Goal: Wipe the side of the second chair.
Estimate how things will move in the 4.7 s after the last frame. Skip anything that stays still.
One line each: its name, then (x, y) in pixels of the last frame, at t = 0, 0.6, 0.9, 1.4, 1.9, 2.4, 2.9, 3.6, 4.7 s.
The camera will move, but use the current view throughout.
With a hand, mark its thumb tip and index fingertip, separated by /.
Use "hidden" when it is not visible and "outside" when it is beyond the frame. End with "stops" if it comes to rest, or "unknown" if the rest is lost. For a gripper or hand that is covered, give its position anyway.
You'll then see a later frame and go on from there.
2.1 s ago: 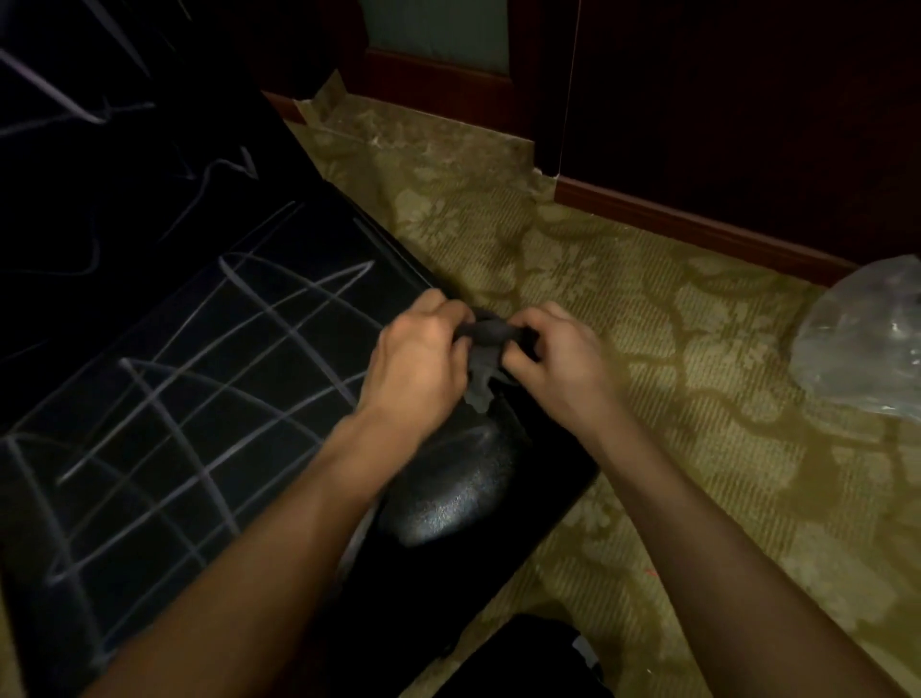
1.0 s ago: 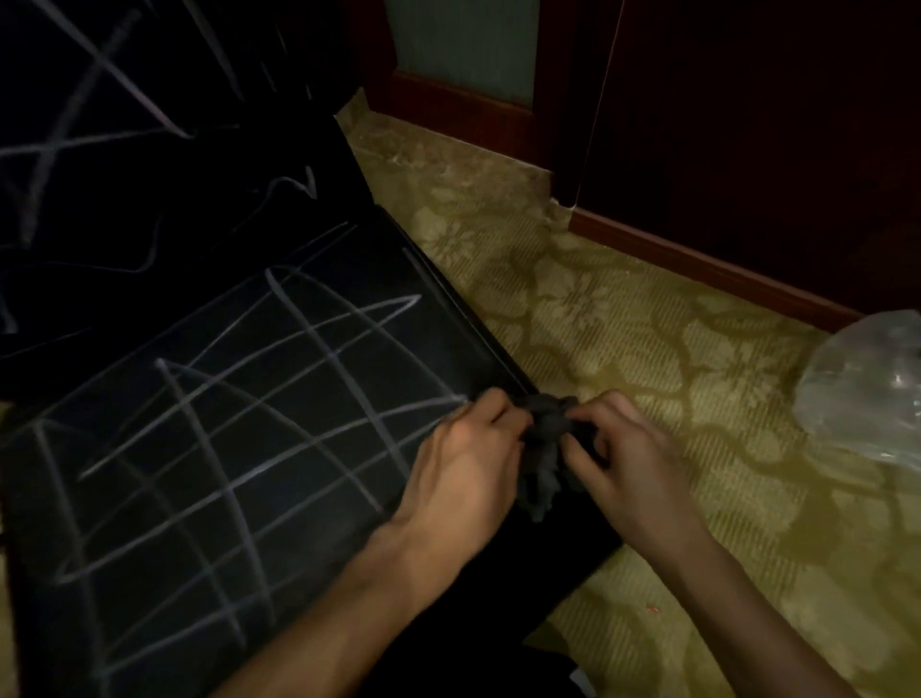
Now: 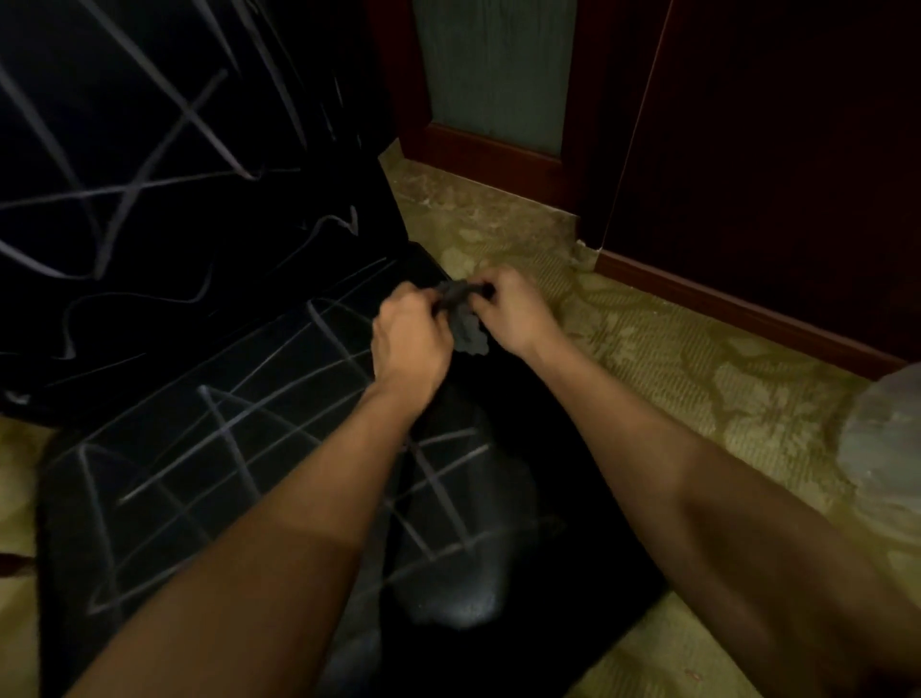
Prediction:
gray cleaning cloth: (463, 312) (520, 419) (481, 330) (471, 328) (551, 539) (525, 655) (499, 642) (346, 645) outside
black swivel chair with chalk marks: (281, 403) (281, 403) (281, 403) (281, 403) (294, 406) (300, 450) (294, 444) (292, 432) (246, 428)
left hand: (435, 308)/(436, 293) (492, 440)/(502, 428) (453, 318)/(459, 310) (445, 333)/(449, 314) (533, 585)/(539, 557) outside/(519, 689) outside/(490, 665) (325, 689)/(323, 669) outside
right hand: (476, 293)/(468, 289) (531, 415)/(529, 402) (495, 314)/(486, 304) (487, 321)/(482, 310) (582, 555)/(579, 535) (563, 669)/(554, 638) (531, 650)/(533, 627) (363, 619)/(363, 600) outside/(174, 679)

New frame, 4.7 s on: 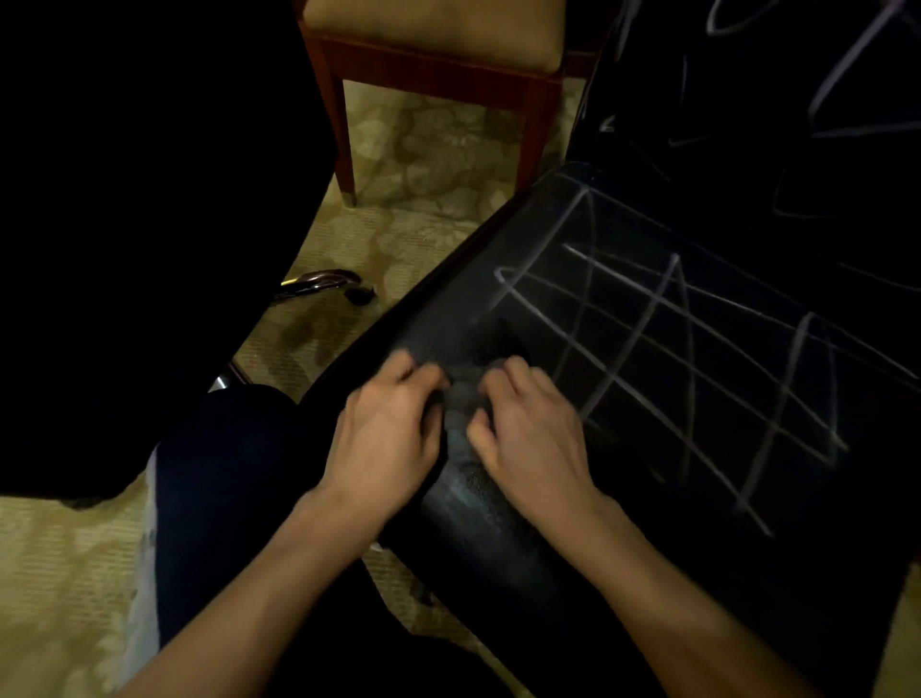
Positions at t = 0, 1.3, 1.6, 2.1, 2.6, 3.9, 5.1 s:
gray cleaning cloth: (462, 403) (524, 364) (542, 305) (592, 443) (639, 488) (830, 513) (781, 548)
black swivel chair with chalk marks: (676, 324) (714, 337) (714, 337) (714, 337) (714, 337) (694, 350) (746, 415)
left hand: (435, 406)/(445, 389) (499, 359)/(512, 351) (517, 295)/(525, 286) (564, 428)/(580, 424) (614, 469)/(629, 466) (806, 487)/(811, 487) (768, 522)/(780, 515)
right hand: (478, 411)/(488, 404) (539, 378)/(551, 370) (562, 312)/(568, 299) (600, 468)/(613, 460) (657, 513)/(665, 507) (833, 537)/(862, 543) (799, 569)/(813, 565)

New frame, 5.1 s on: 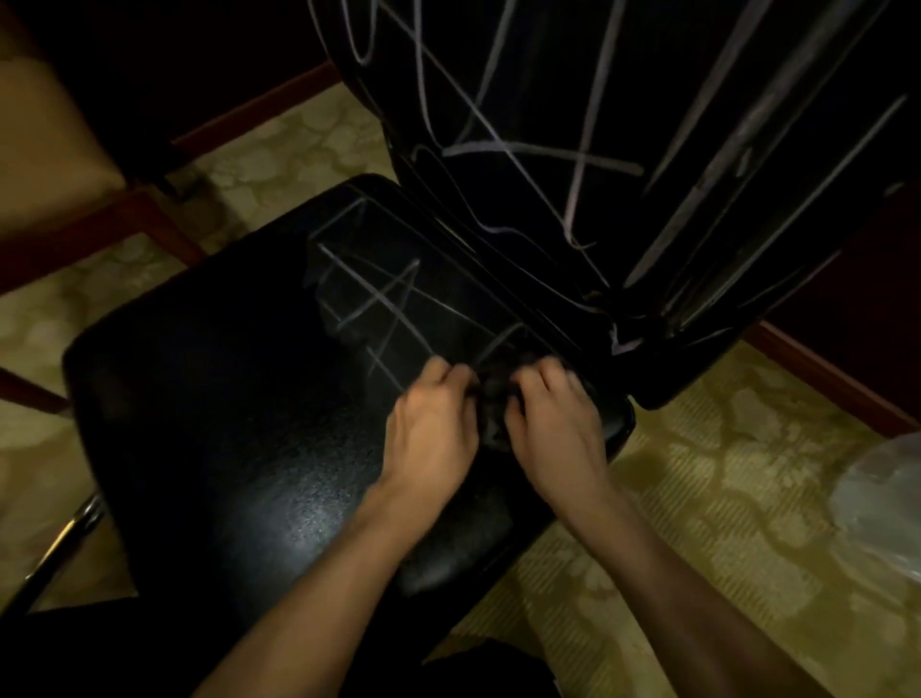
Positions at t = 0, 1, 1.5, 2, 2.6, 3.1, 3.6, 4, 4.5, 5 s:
gray cleaning cloth: (494, 403) (407, 454) (334, 326) (323, 344) (242, 239) (336, 234) (330, 200) (360, 183) (424, 311) (425, 224)
black swivel chair with chalk marks: (446, 324) (442, 314) (456, 312) (464, 291) stops
left hand: (467, 398)/(473, 385) (382, 471)/(390, 456) (304, 321)/(306, 315) (300, 353)/(304, 347) (216, 246)/(213, 236) (311, 237)/(315, 235) (303, 194)/(305, 190) (349, 175)/(349, 165) (388, 312)/(403, 300) (414, 207)/(417, 208)
right hand: (515, 404)/(521, 393) (423, 453)/(427, 434) (352, 311)/(348, 297) (343, 353)/(346, 337) (252, 218)/(249, 211) (347, 235)/(357, 223) (345, 182)/(342, 175) (378, 175)/(379, 163) (445, 350)/(440, 335) (449, 233)/(445, 225)

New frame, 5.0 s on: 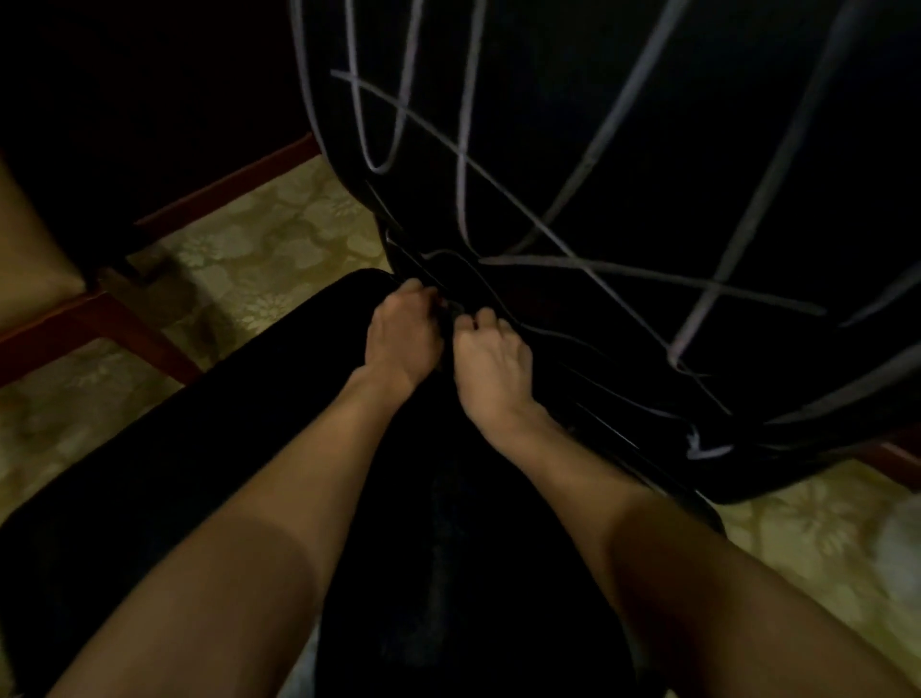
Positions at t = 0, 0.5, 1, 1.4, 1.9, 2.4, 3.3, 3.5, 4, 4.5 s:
gray cleaning cloth: (449, 325) (680, 539) (686, 523) (718, 569) (622, 451) (398, 318) (214, 393) (183, 421) (110, 508) outside
black swivel chair with chalk marks: (489, 396) (492, 402) (492, 414) (495, 397) (495, 397) (431, 359) (436, 372) (436, 372) (342, 399) (175, 485)
left hand: (435, 306)/(436, 305) (650, 529)/(661, 533) (674, 518)/(669, 518) (687, 550)/(695, 543) (602, 424)/(619, 407) (372, 302)/(390, 294) (179, 408)/(196, 394) (146, 428)/(164, 410) (87, 534)/(106, 521) outside
right hand: (481, 336)/(472, 326) (707, 567)/(704, 573) (705, 539)/(705, 528) (731, 580)/(725, 567) (642, 470)/(647, 469) (419, 314)/(424, 309) (237, 399)/(238, 396) (207, 422)/(207, 417) (113, 482)/(113, 474) (51, 624)/(41, 601)

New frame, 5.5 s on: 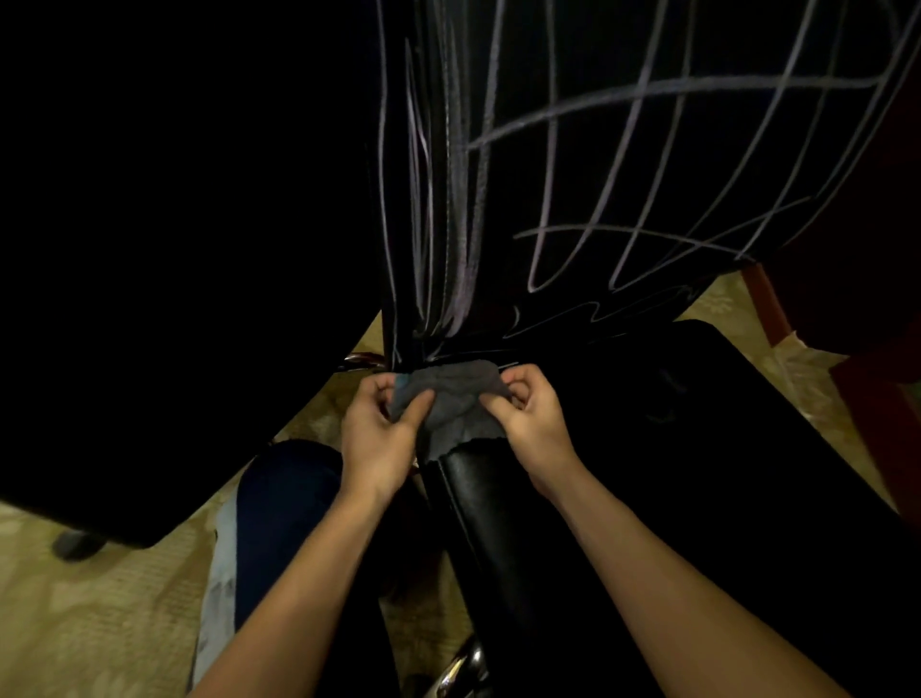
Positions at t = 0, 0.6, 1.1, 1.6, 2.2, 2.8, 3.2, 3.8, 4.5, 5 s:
gray cleaning cloth: (452, 404) (535, 421) (641, 442) (680, 365) (572, 430) (483, 401) (453, 357) (455, 352) (463, 342) (444, 325)
black swivel chair with chalk marks: (619, 374) (599, 378) (594, 373) (591, 379) (591, 379) (602, 378) (605, 364) stops
left hand: (428, 393)/(413, 381) (500, 405)/(478, 380) (615, 465)/(626, 442) (661, 358)/(665, 350) (542, 445)/(543, 426) (461, 408)/(459, 380) (436, 366)/(430, 365) (436, 346)/(434, 359) (441, 340)/(438, 343) (418, 327)/(403, 325)
right hand: (482, 395)/(494, 383) (572, 412)/(585, 399) (640, 474)/(652, 450) (688, 374)/(689, 362) (587, 433)/(590, 413) (501, 408)/(508, 395) (470, 372)/(483, 364) (470, 357)/(484, 355) (484, 345)/(500, 346) (464, 337)/(487, 337)

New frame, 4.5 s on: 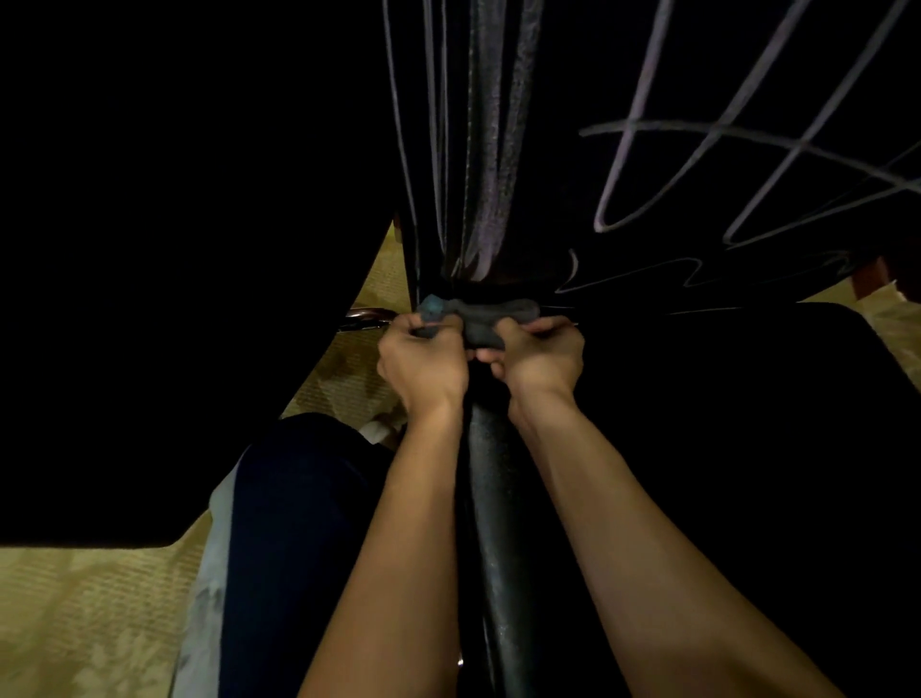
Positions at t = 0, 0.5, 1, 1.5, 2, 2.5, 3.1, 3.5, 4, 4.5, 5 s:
gray cleaning cloth: (478, 318) (451, 297) (468, 302) (510, 283) (544, 264) (573, 256) (629, 252) (643, 255) (625, 270) (689, 283) (738, 299)
black swivel chair with chalk marks: (669, 353) (669, 353) (669, 353) (691, 334) (722, 335) (742, 351) (775, 363) (785, 353) (778, 350) (781, 343) (801, 354)
left hand: (450, 315)/(445, 318) (417, 299)/(399, 297) (432, 308)/(410, 299) (474, 280)/(457, 268) (510, 257)/(495, 246) (537, 257)/(521, 248) (602, 244)/(575, 247) (610, 241)/(594, 228) (591, 260)/(594, 253) (650, 282)/(653, 267) (709, 293)/(696, 291)
right hand: (505, 322)/(525, 326) (477, 315)/(508, 315) (500, 312)/(525, 314) (540, 299)/(558, 307) (568, 286)/(590, 292) (601, 279)/(623, 278) (667, 276)/(672, 273) (686, 273)/(689, 276) (654, 284)/(666, 282) (728, 307)/(740, 303) (772, 317)/(791, 315)

